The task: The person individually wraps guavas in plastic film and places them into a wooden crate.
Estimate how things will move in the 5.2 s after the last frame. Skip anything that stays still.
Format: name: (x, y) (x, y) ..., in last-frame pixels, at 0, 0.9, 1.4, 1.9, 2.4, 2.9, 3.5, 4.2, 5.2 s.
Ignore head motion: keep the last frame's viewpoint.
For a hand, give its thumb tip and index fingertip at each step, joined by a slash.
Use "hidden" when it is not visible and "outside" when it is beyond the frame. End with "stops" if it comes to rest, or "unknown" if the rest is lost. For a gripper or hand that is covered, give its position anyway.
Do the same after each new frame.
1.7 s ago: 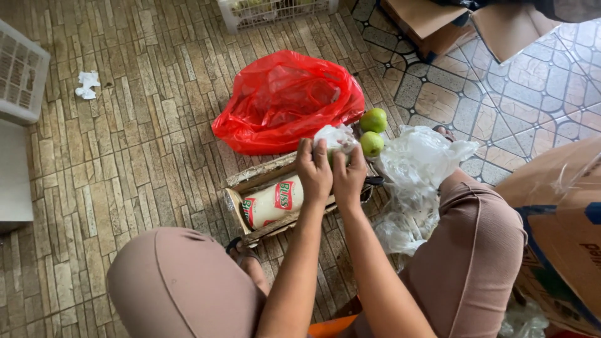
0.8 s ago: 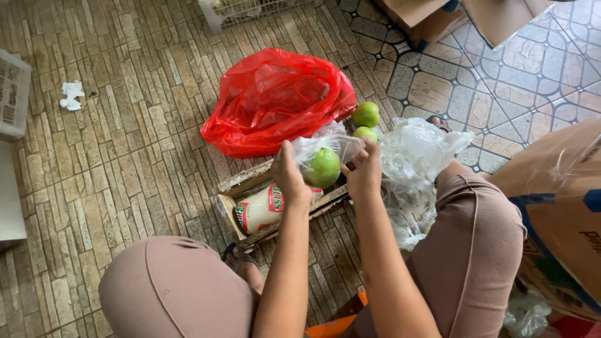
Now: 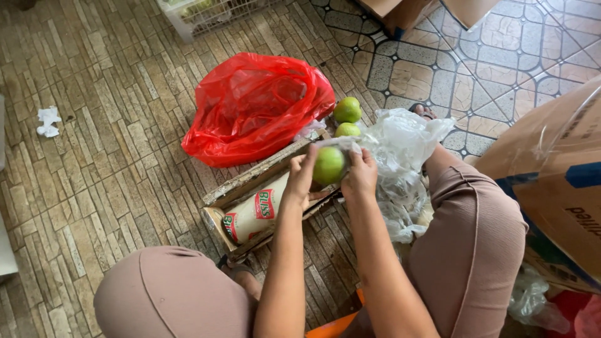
green guava: (328, 165) (323, 155) (292, 155) (297, 168) (312, 160) (316, 174) (296, 197) (285, 185) (287, 184)
thin translucent white plastic bag: (347, 146) (389, 141) (389, 141) hidden hidden hidden hidden hidden hidden
left hand: (314, 142)/(304, 155) (338, 172)/(314, 132) (289, 148)/(277, 136) (274, 148)/(278, 147) (311, 192)/(293, 197) (285, 186)/(289, 187) (270, 187)/(276, 182) (257, 199)/(257, 190) (261, 198)/(264, 198)
right hand: (348, 145)/(348, 146) (464, 143)/(417, 158) (393, 123)/(411, 112) (293, 159)/(300, 144) (328, 137)/(311, 147) (310, 172)/(306, 154) (288, 202)/(281, 185) (279, 186)/(275, 166) (283, 184)/(278, 166)

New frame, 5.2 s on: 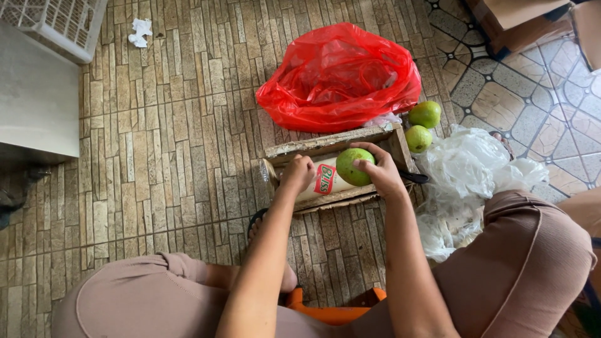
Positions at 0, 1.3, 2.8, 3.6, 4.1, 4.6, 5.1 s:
green guava: (355, 166) (371, 156) (326, 170) (331, 166) (325, 164) (328, 172) (327, 179)
piece of clear cling film: hidden (347, 142) (326, 186) (331, 179) (332, 169) (330, 172) (334, 176)
left hand: (312, 172)/(314, 174) (341, 138)/(345, 141) (343, 217)/(342, 215) (326, 141)/(320, 166) (331, 147)/(312, 166) (342, 177)/(317, 160) (303, 161)/(324, 187)
right hand: (352, 165)/(351, 146) (386, 142)/(372, 129) (338, 151)/(325, 163) (335, 161)/(334, 155) (348, 164)/(340, 182) (337, 147)/(336, 155) (325, 186)/(335, 159)

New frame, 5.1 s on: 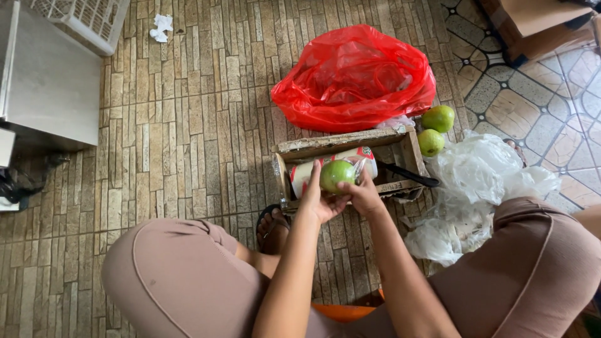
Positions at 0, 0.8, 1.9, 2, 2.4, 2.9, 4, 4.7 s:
green guava: (337, 177) (346, 202) (355, 216) (355, 216) (356, 215) (353, 214) (349, 164) (363, 159)
black-handled knife: (405, 174) (405, 174) (395, 158) (377, 152) (324, 191) (385, 181) (409, 168) (409, 168)
piece of clear cling film: (344, 174) (339, 198) (343, 207) (343, 206) (343, 210) (346, 204) (347, 162) (358, 154)
left hand: (314, 156)/(333, 184) (343, 193)/(335, 197) (354, 207)/(335, 201) (355, 207)/(335, 201) (356, 206)/(335, 199) (355, 204)/(340, 202) (337, 158)/(335, 152) (355, 160)/(341, 142)
right hand: (335, 183)/(346, 157) (355, 153)/(362, 152) (416, 157)/(410, 152) (400, 159)/(387, 148) (342, 192)/(332, 192) (406, 179)/(401, 182) (391, 163)/(380, 139) (349, 178)/(370, 136)

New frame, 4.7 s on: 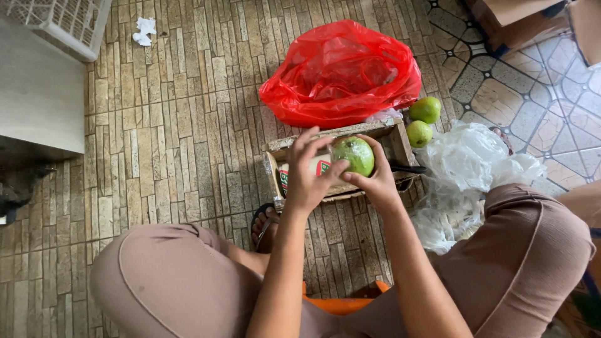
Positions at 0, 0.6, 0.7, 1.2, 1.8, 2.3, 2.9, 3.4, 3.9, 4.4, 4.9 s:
green guava: (352, 158) (339, 168) (338, 167) (333, 172) (346, 167) (378, 152) (390, 146) (387, 149) (363, 158) stops
piece of clear cling film: (347, 153) (335, 151) (334, 149) (331, 169) (343, 170) (371, 159) (382, 148) (378, 144) (359, 149) (350, 151) (357, 149)
left hand: (343, 159)/(329, 142) (321, 113)/(320, 117) (318, 105)/(315, 108) (334, 140)/(331, 146) (344, 158)/(344, 160) (354, 158)/(354, 154) (381, 169)/(365, 148) (351, 129)/(361, 136) (336, 101)/(342, 110) (332, 115)/(334, 124) (348, 127)/(347, 133)
right hand: (339, 177)/(359, 134) (331, 194)/(342, 143) (330, 198)/(340, 144) (328, 200)/(342, 149) (343, 181)/(346, 137) (406, 140)/(376, 138) (420, 135)/(392, 127) (417, 136)/(390, 133) (392, 140)/(361, 143) (378, 149)/(355, 147) (373, 154)/(368, 134)

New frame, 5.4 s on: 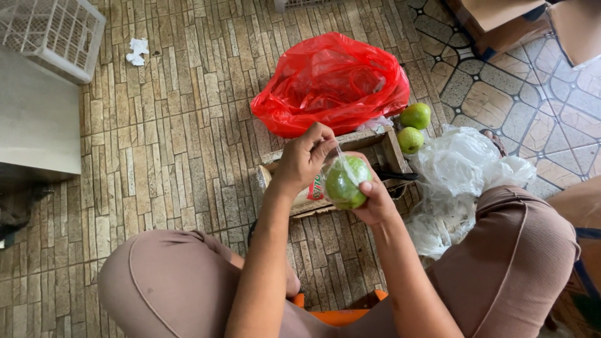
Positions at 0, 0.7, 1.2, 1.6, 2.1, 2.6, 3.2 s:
green guava: (347, 182) (345, 180) (355, 171) (357, 170) (364, 166) stops
piece of clear cling film: (345, 173) (343, 175) (349, 165) (351, 164) (359, 160) stops
left hand: (338, 140)/(337, 142) (339, 143)/(336, 154) (340, 149)/(332, 151) (337, 142)/(338, 143) (338, 145)/(335, 152) (341, 154)/(338, 159) (344, 147)/(342, 154)
right hand: (363, 182)/(343, 153) (366, 188)/(343, 153) (369, 177)/(360, 146) (367, 177)/(363, 143) (373, 173)/(375, 140) (368, 179)/(368, 142) (373, 176)/(372, 140)

